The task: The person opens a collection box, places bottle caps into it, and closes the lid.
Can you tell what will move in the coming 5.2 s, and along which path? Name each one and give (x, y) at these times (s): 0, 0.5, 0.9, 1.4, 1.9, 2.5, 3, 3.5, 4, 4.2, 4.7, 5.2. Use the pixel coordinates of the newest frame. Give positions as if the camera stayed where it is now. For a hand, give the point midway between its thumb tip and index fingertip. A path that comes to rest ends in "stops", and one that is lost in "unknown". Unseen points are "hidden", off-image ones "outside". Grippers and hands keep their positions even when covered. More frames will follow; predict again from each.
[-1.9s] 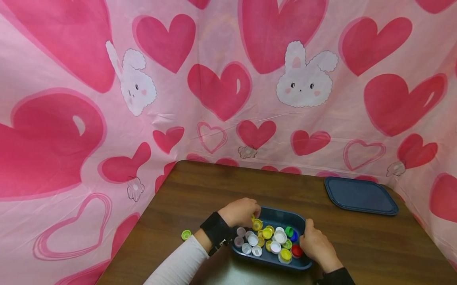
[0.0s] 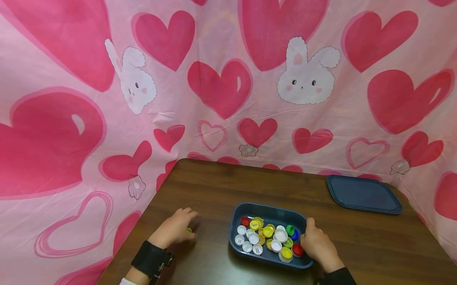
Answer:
light green bottle cap: (189, 231) (188, 233) (190, 232) (221, 217) (259, 224) (277, 235) (278, 237) (272, 239) stops
left hand: (194, 230) (191, 240) (189, 241) (221, 225) (259, 236) (274, 245) (276, 245) (274, 234) (252, 208) (242, 206) (238, 213) (235, 214)

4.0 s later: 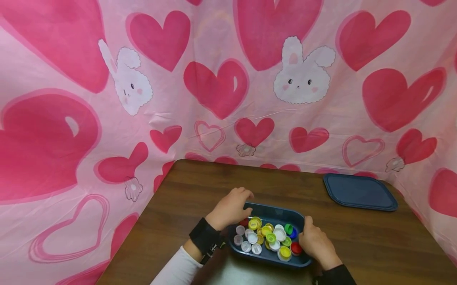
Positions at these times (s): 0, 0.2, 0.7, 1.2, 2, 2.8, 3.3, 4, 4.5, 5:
blue box lid: (360, 192) (360, 192) (360, 192) (360, 192) (360, 192) (360, 192) (360, 192) (359, 191) (366, 194) (373, 189)
left hand: (250, 208) (240, 206) (236, 213) (233, 214) stops
right hand: (302, 233) (302, 232) (302, 233) (302, 233) (301, 232) (301, 220) (337, 208) (344, 205) (344, 203) (361, 190)

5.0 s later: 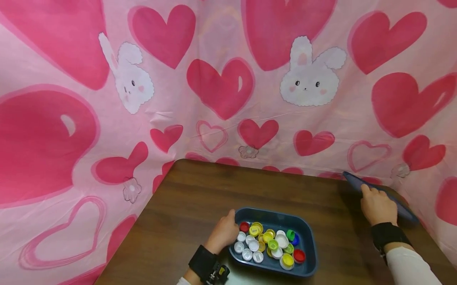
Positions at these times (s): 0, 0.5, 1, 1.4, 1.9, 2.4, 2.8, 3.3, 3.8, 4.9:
blue box lid: (381, 197) (373, 178) (354, 167) (318, 180) (289, 193) (280, 216) (275, 233) (273, 240) stops
left hand: (233, 221) (233, 220) (234, 221) (238, 213) (240, 176) (236, 189) (236, 203) (234, 215) stops
right hand: (367, 197) (392, 176) (391, 174) (354, 188) (323, 203) (319, 205) (311, 222) (307, 230) (309, 233) (306, 234)

